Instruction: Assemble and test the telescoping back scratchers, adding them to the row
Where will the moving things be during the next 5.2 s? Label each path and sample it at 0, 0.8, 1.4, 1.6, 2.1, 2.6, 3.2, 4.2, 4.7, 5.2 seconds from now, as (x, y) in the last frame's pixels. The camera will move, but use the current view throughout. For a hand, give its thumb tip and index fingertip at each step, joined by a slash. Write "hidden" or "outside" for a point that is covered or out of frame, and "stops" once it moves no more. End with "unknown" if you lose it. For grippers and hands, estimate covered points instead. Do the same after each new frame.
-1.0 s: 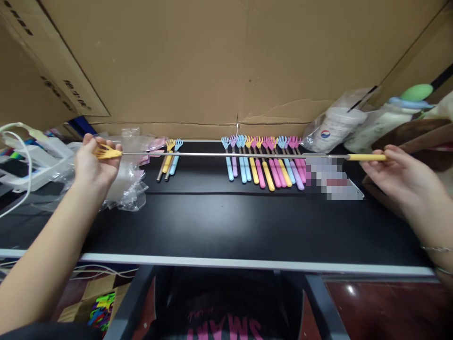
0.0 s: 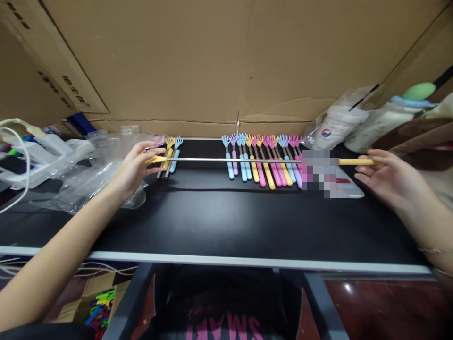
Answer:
yellow telescoping back scratcher: (260, 161) (254, 162) (259, 166) (262, 169) (262, 175) (261, 174) (256, 167) (251, 169) (253, 178) (255, 184)
left hand: (160, 153)/(155, 147) (166, 158)/(163, 149) (171, 171)/(173, 149) (175, 175)/(177, 162) (188, 183)/(187, 174) (200, 181)/(199, 174) (201, 162)/(203, 150) (201, 169)/(202, 167) (209, 179)/(211, 176) (218, 184)/(222, 182)
right hand: (369, 161)/(370, 154) (357, 160)/(351, 159) (351, 171)/(337, 168) (349, 173)/(340, 171) (330, 174)/(324, 175) (315, 174)/(310, 174) (308, 169)/(306, 169) (297, 172)/(297, 171) (291, 179)/(291, 182) (283, 184)/(281, 187)

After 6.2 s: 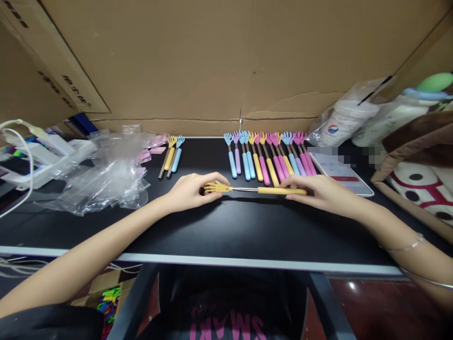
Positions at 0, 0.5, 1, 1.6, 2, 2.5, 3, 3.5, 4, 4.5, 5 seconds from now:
right hand: (288, 199)/(283, 190) (289, 200)/(285, 193) (289, 200)/(285, 194) (290, 198)/(283, 193) (291, 196)/(277, 191) (288, 195)/(273, 189) (289, 195)/(275, 190) (289, 197)/(277, 191) (289, 197)/(279, 191) stops

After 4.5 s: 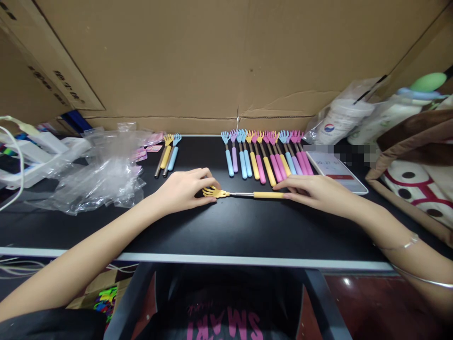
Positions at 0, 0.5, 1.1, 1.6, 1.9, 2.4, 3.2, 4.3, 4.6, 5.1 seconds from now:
yellow telescoping back scratcher: (252, 195) (252, 194) (252, 195) (252, 195) (251, 194) (248, 192) (230, 193) (213, 165) (214, 156) (217, 154)
left hand: (215, 198)/(217, 189) (216, 198)/(216, 189) (215, 197)/(216, 189) (214, 197)/(215, 189) (215, 196)/(216, 189) (213, 188)/(215, 184) (206, 178)/(214, 170) (208, 178)/(210, 162) stops
right hand: (285, 195)/(276, 189) (285, 196)/(278, 190) (287, 197)/(279, 191) (286, 197)/(279, 191) (286, 197)/(279, 191) (284, 201)/(272, 195) (263, 229)/(246, 210) (218, 192)/(217, 178) (214, 180)/(217, 166) (217, 175)/(221, 163)

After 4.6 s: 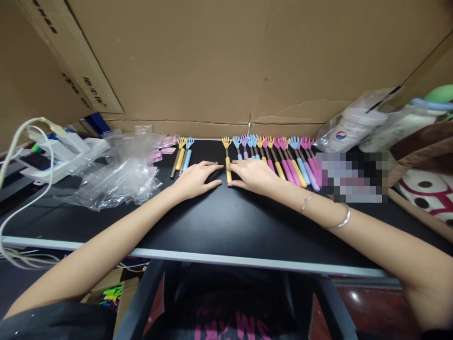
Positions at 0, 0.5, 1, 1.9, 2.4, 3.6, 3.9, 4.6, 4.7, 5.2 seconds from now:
blue claw with metal rod: (184, 156) (184, 156) (184, 156) (184, 156) (184, 156) (197, 162) (199, 164) (199, 164) (201, 165) (213, 172)
blue handle sleeve: (187, 160) (187, 160) (187, 160) (187, 160) (187, 160) (200, 168) (204, 171) (212, 171) (212, 171) (216, 175)
yellow claw with metal rod: (177, 157) (177, 157) (177, 157) (177, 157) (177, 157) (192, 153) (194, 156) (187, 154) (188, 154) (184, 162)
yellow handle sleeve: (180, 160) (180, 160) (180, 160) (180, 160) (180, 160) (194, 157) (197, 159) (193, 156) stops
left hand: (221, 181)/(223, 166) (222, 181)/(222, 168) (222, 182)/(222, 168) (221, 182)/(223, 169) (221, 181)/(223, 166) (203, 169)/(202, 162) (201, 165)/(203, 159) (199, 165)/(198, 158) (201, 167)/(199, 159) (211, 173)/(218, 169)
right hand: (228, 184)/(230, 170) (230, 178)/(233, 167) (230, 178)/(234, 167) (231, 177)/(228, 166) (230, 177)/(228, 165) (246, 197)/(243, 195) (246, 197)/(245, 196) (246, 197)/(246, 196) (246, 196)/(247, 197) (246, 196)/(250, 198)

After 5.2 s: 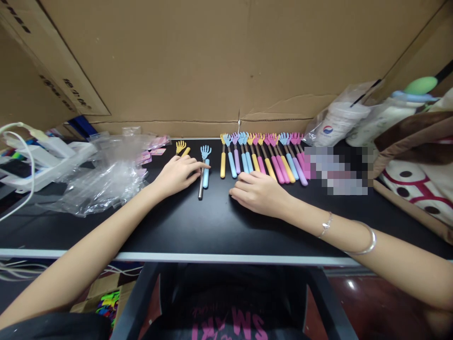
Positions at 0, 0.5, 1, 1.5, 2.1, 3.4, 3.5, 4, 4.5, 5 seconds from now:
blue claw with metal rod: (202, 171) (214, 184) (216, 188) (218, 192) (220, 193) (213, 173) stops
blue handle sleeve: (206, 174) (225, 192) (227, 190) (253, 194) (275, 192) (277, 175) (277, 175) (278, 173) (277, 175) (276, 181)
left hand: (200, 172)/(208, 168) (218, 190)/(222, 182) (219, 191)/(220, 181) (218, 193)/(214, 187) (220, 195)/(218, 190) (228, 177)/(232, 171) (228, 177)/(231, 172) (226, 175)/(228, 170) (227, 176)/(229, 171) (227, 180)/(232, 174)
right hand: (234, 193)/(239, 195) (233, 194)/(232, 193) (237, 196)/(237, 196) (270, 195)/(269, 199) (289, 194)/(287, 190) (269, 176)/(268, 173) (269, 178)/(270, 176) (269, 177)/(273, 177) (268, 178)/(270, 176) (267, 184)/(266, 178)

